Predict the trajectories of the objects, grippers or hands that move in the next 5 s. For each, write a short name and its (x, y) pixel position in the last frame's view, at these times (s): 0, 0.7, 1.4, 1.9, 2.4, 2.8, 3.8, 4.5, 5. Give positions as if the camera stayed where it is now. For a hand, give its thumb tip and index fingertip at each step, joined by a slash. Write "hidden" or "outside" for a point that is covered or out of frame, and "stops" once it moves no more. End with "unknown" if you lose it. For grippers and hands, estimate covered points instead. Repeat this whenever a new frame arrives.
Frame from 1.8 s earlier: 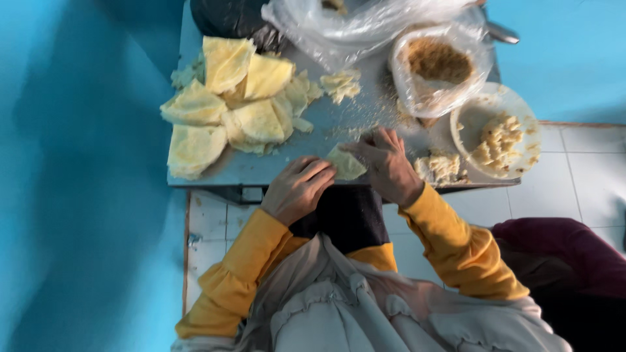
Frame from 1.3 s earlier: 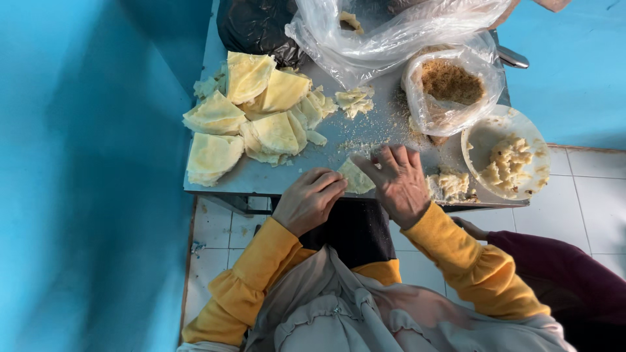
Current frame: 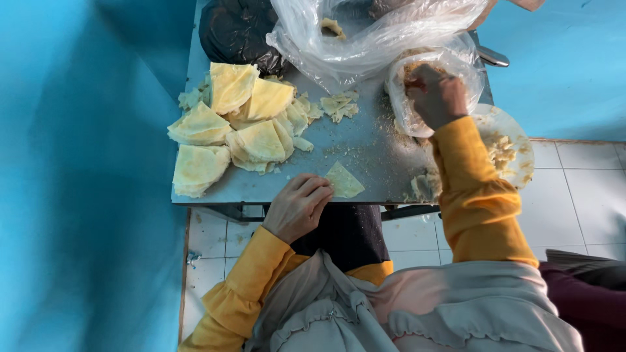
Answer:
thin triangular pastry wrapper: (343, 182) (333, 184) (345, 180) (341, 177) (339, 174) (340, 177) (341, 170) (358, 41) hidden
left hand: (329, 198)/(329, 193) (324, 188)/(316, 184) (329, 188)/(332, 181) (333, 199)/(338, 186) (331, 197)/(335, 184) (331, 177)/(330, 171) (338, 194)/(330, 170) (285, 173)/(287, 161) (260, 165)/(258, 150)
right hand: (408, 82)/(411, 74) (341, 188)/(335, 179) (367, 187)/(365, 167) (351, 198)/(365, 170) (351, 183)/(350, 163) (354, 173)/(345, 140) (351, 183)/(346, 152) (372, 52)/(376, 8) (279, 139)/(274, 97)

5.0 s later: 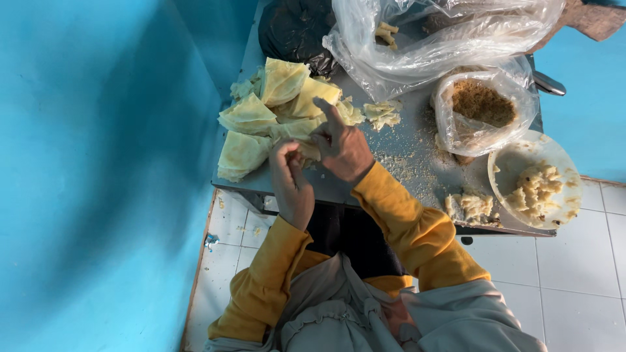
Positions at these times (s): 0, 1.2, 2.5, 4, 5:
thin triangular pastry wrapper: (304, 145) (369, 190) stops
left hand: (295, 160)/(296, 146) (356, 210)/(356, 200) (355, 208)/(356, 201) (353, 209)/(352, 204) (350, 196)/(342, 195)
right hand: (317, 138)/(319, 97) (480, 229)/(458, 200) (392, 179)/(369, 172) (458, 100)/(469, 85) (390, 193)/(387, 184)

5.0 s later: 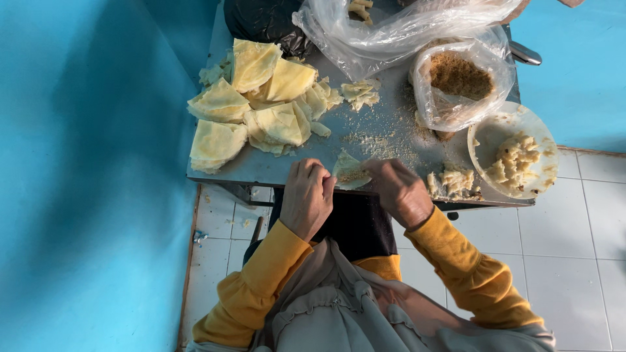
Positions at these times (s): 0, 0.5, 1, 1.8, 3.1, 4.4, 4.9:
thin triangular pastry wrapper: (349, 171) (351, 170) (351, 170) (349, 169) (345, 162) (343, 150) hidden
left hand: (334, 180)/(325, 179) (336, 183)/(340, 174) (345, 192)/(347, 178) (338, 188)/(344, 180) (339, 179)/(340, 170) (331, 156)/(313, 124) (278, 143)/(278, 128)
right hand: (374, 174)/(369, 165) (374, 171)/(368, 149) (368, 173)/(368, 148) (363, 181)/(361, 155) (356, 173)/(354, 146) (371, 159)/(348, 120) (379, 71)/(382, 34)

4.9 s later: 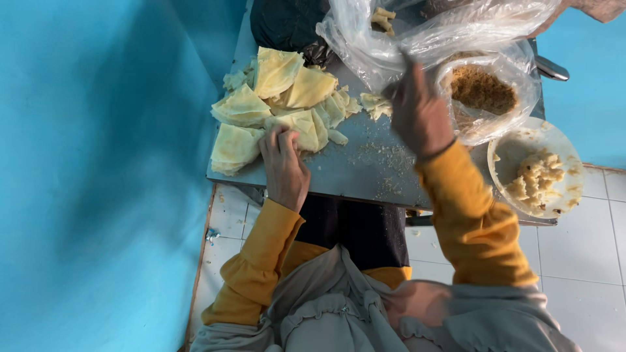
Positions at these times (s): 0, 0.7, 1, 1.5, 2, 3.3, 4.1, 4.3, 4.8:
thin triangular pastry wrapper: (298, 130) (310, 128) (342, 151) (371, 168) (369, 177) stops
left hand: (295, 149)/(296, 134) (294, 142)/(294, 126) (333, 155)/(327, 130) (357, 193)/(359, 176) (356, 203)/(357, 190) (356, 202)/(360, 189) (353, 184)/(343, 176) (351, 181)/(344, 180) (356, 182)/(349, 181)
right hand: (399, 82)/(405, 46) (324, 108)/(324, 71) (349, 143)/(346, 102) (407, 158)/(416, 123) (471, 228)/(451, 197) (427, 169)/(404, 164) (456, 92)/(474, 78) (376, 169)/(380, 161) (390, 183)/(396, 171)

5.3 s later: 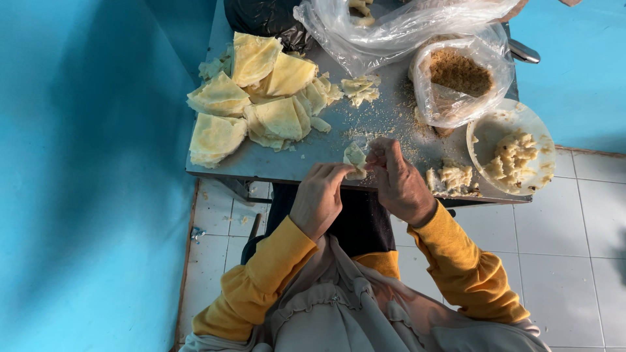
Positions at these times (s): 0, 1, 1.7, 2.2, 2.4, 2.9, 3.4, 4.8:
thin triangular pastry wrapper: (355, 162) (354, 154) (355, 146) (353, 150) (353, 144) hidden hidden hidden
thin triangular pastry wrapper: hidden hidden hidden hidden hidden hidden (281, 122) (343, 151)
left hand: (338, 183)/(350, 168) (343, 165)/(345, 158) (341, 160)/(343, 153) (352, 172)/(345, 145) (357, 155)/(342, 117) (270, 133)/(270, 107) (263, 131)/(268, 113) (335, 177)/(336, 167)
right hand: (379, 166)/(381, 143) (364, 160)/(363, 131) (364, 154)/(361, 125) (368, 168)/(362, 134) (378, 156)/(366, 118) (406, 42)/(413, 7) (292, 116)/(293, 74) (354, 164)/(352, 132)

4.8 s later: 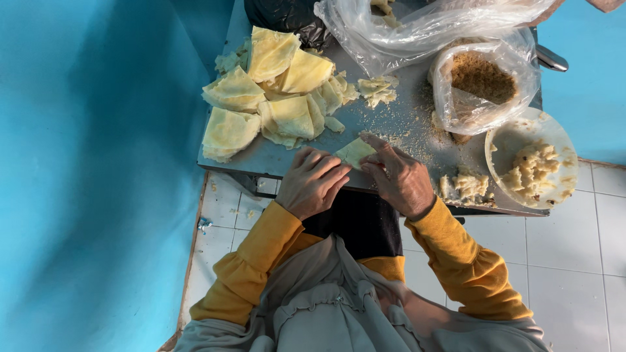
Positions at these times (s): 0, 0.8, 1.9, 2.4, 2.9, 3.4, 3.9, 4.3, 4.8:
thin triangular pastry wrapper: (355, 153) (354, 153) (359, 150) (411, 87) (398, 94) (368, 105) (313, 141) stops
left hand: (346, 178)/(348, 168) (347, 184)/(350, 172) (349, 184)/(351, 170) (355, 186)/(358, 171) (346, 172)/(347, 158) (341, 172)/(344, 159) (331, 172)/(323, 157) (341, 177)/(341, 167) (336, 187)/(350, 175)
right hand: (366, 167)/(365, 134) (365, 168)/(366, 135) (372, 153)/(372, 124) (426, 79)/(435, 43) (404, 87)/(405, 55) (371, 97)/(374, 61) (374, 182)/(367, 158) (467, 214)/(458, 179) (445, 190)/(424, 179)

